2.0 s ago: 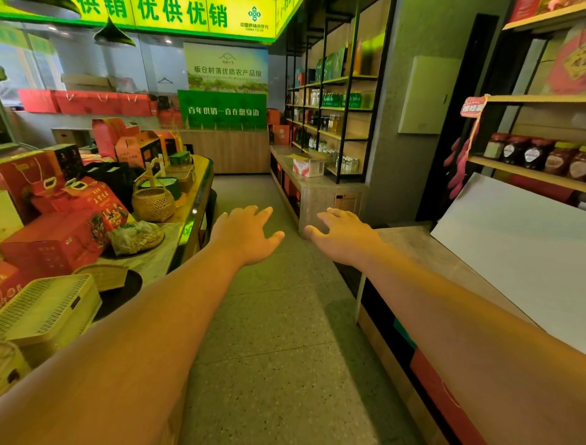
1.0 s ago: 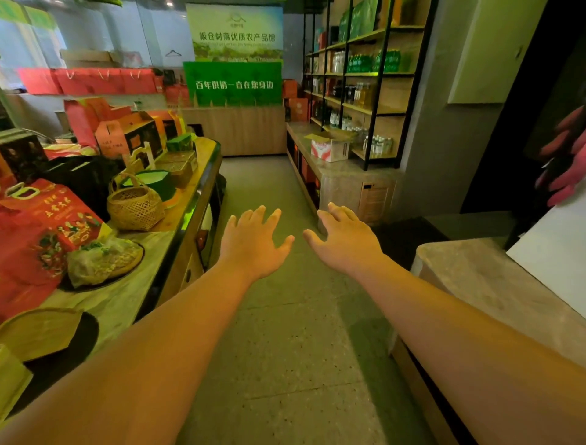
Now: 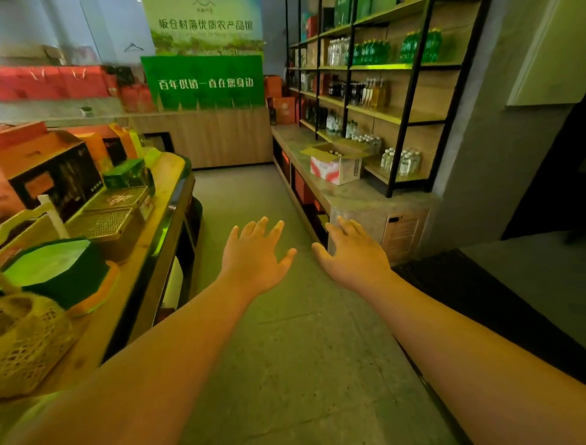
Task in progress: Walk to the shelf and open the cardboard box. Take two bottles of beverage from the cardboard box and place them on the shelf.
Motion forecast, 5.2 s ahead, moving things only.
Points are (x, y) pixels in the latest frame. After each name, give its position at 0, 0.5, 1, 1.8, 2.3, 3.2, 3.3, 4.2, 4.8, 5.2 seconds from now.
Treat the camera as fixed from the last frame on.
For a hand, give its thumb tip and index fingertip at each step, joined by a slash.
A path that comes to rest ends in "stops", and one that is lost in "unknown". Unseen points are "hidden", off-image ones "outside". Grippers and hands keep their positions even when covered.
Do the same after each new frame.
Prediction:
brown Nescafe coffee bottle: hidden hidden hidden hidden (340, 160) (340, 160) (340, 160) (340, 160) (339, 148) (345, 123)
brown Nescafe coffee bottle: hidden hidden hidden hidden hidden (340, 146) (340, 146) (346, 161) (345, 147) (348, 120)
left hand: (294, 243)/(280, 214) (289, 161)/(280, 149) (283, 134)/(280, 126) (308, 118)/(307, 114) (323, 122)/(326, 119) (338, 136)/(341, 133) (339, 138)/(342, 135) (340, 155)/(342, 156) (341, 142)/(341, 142) (347, 117)/(347, 116)
right hand: (314, 239)/(328, 217) (305, 159)/(314, 151) (294, 137)/(302, 134) (317, 123)/(324, 121) (329, 125)/(337, 124) (340, 139)/(349, 140) (342, 141)/(350, 142) (343, 159)/(346, 159) (347, 145)/(348, 146) (352, 118)/(353, 118)

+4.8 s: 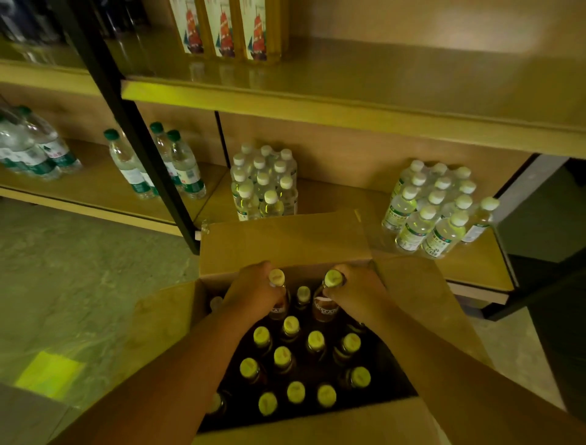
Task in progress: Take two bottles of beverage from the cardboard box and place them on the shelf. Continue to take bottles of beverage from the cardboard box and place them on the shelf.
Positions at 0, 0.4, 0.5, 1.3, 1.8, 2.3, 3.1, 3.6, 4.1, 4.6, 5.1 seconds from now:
brown Nescafe coffee bottle: (277, 297) (291, 227) (304, 187) (459, 18) (486, 17) (467, 33) (469, 8) outside stops
brown Nescafe coffee bottle: (327, 297) (357, 227) (377, 188) outside outside (559, 25) (518, 6) (503, 0) stops
left hand: (283, 283)/(277, 278) (304, 197)/(292, 188) (320, 151)/(307, 142) outside outside (470, 72)/(448, 48) (479, 38)/(452, 23) (470, 26)/(445, 15) (465, 27)/(443, 12) (467, 15)/(431, 1) (401, 64)/(369, 32)
right hand: (328, 284)/(332, 283) (359, 198)/(365, 195) (380, 153)/(389, 152) outside outside (521, 73)/(548, 44) (493, 44)/(510, 25) (484, 34)/(498, 19) (476, 34)/(486, 21) (499, 23)/(501, 26) (437, 72)/(442, 45)

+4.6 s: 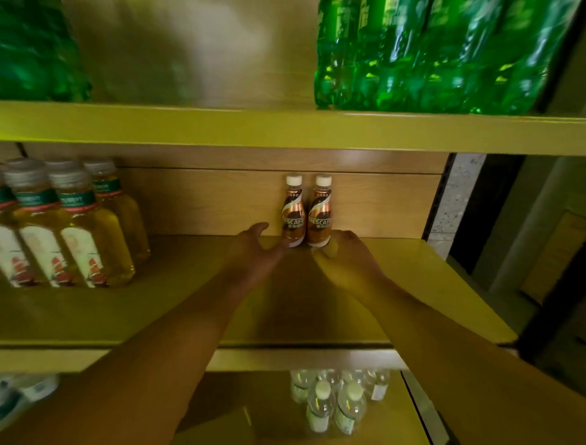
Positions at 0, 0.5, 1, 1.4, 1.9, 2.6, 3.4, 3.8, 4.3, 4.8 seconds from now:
brown Nescafe coffee bottle: hidden hidden outside outside outside outside outside outside (317, 283) (305, 267)
brown Nescafe coffee bottle: hidden hidden outside outside outside outside outside outside (378, 280) (343, 266)
left hand: (288, 242)/(264, 224) (194, 350)/(175, 303) outside outside outside outside outside (238, 409)/(209, 388) (327, 237)/(316, 239) (315, 253)/(289, 224)
right hand: (311, 251)/(319, 243) (235, 347)/(250, 299) outside outside outside outside outside (341, 437)/(343, 379) (369, 256)/(360, 223) (334, 261)/(344, 224)

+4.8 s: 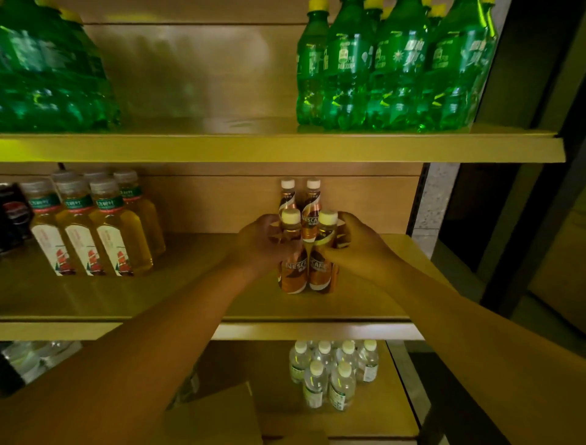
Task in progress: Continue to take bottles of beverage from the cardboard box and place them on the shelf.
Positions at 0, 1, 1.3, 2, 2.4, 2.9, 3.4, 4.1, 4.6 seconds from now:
brown Nescafe coffee bottle: (292, 254) (288, 236) (287, 225) (287, 222) (287, 209) stops
brown Nescafe coffee bottle: (322, 253) (316, 235) (313, 225) (313, 222) (313, 206) stops
left hand: (301, 243)/(281, 221) (293, 256)/(283, 238) (291, 244)/(277, 227) (288, 245)/(272, 228) (276, 265)/(253, 238) (168, 406)/(146, 364) outside outside outside
right hand: (316, 250)/(326, 220) (312, 255)/(320, 240) (309, 243)/(316, 231) (313, 244)/(323, 232) (294, 274)/(302, 248) (202, 396)/(214, 342) outside outside outside

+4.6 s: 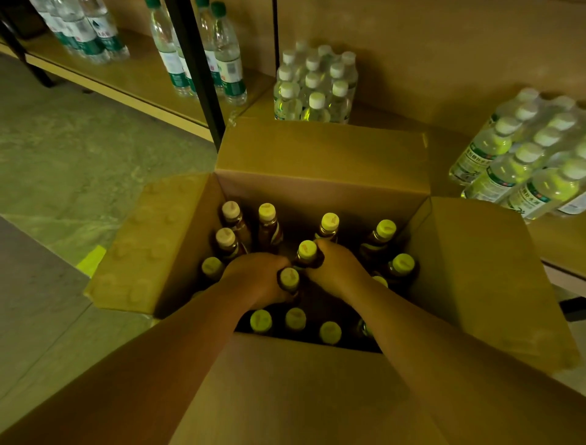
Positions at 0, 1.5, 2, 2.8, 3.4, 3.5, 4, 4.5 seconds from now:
brown Nescafe coffee bottle: (289, 284) hidden outside outside outside outside outside outside
brown Nescafe coffee bottle: (308, 257) hidden outside outside outside outside stops

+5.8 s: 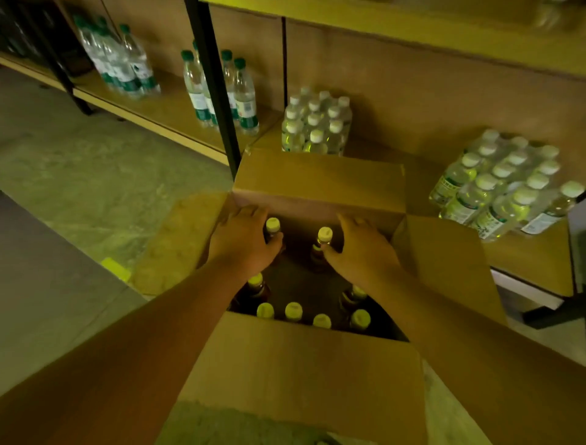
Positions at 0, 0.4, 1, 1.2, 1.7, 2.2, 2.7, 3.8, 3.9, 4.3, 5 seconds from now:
brown Nescafe coffee bottle: (273, 232) (273, 232) (274, 233) (274, 234) (283, 210) outside outside outside outside outside outside
brown Nescafe coffee bottle: (322, 246) (322, 246) (324, 245) (324, 244) (331, 221) outside outside outside outside outside outside
left hand: (280, 233)/(268, 217) (285, 237)/(271, 213) (282, 234)/(272, 231) (283, 236)/(274, 230) (292, 206)/(282, 192) outside outside outside outside outside outside
right hand: (322, 243)/(338, 216) (314, 243)/(332, 216) (313, 245)/(326, 237) (313, 245)/(324, 236) (323, 215)/(336, 205) outside outside outside outside outside outside

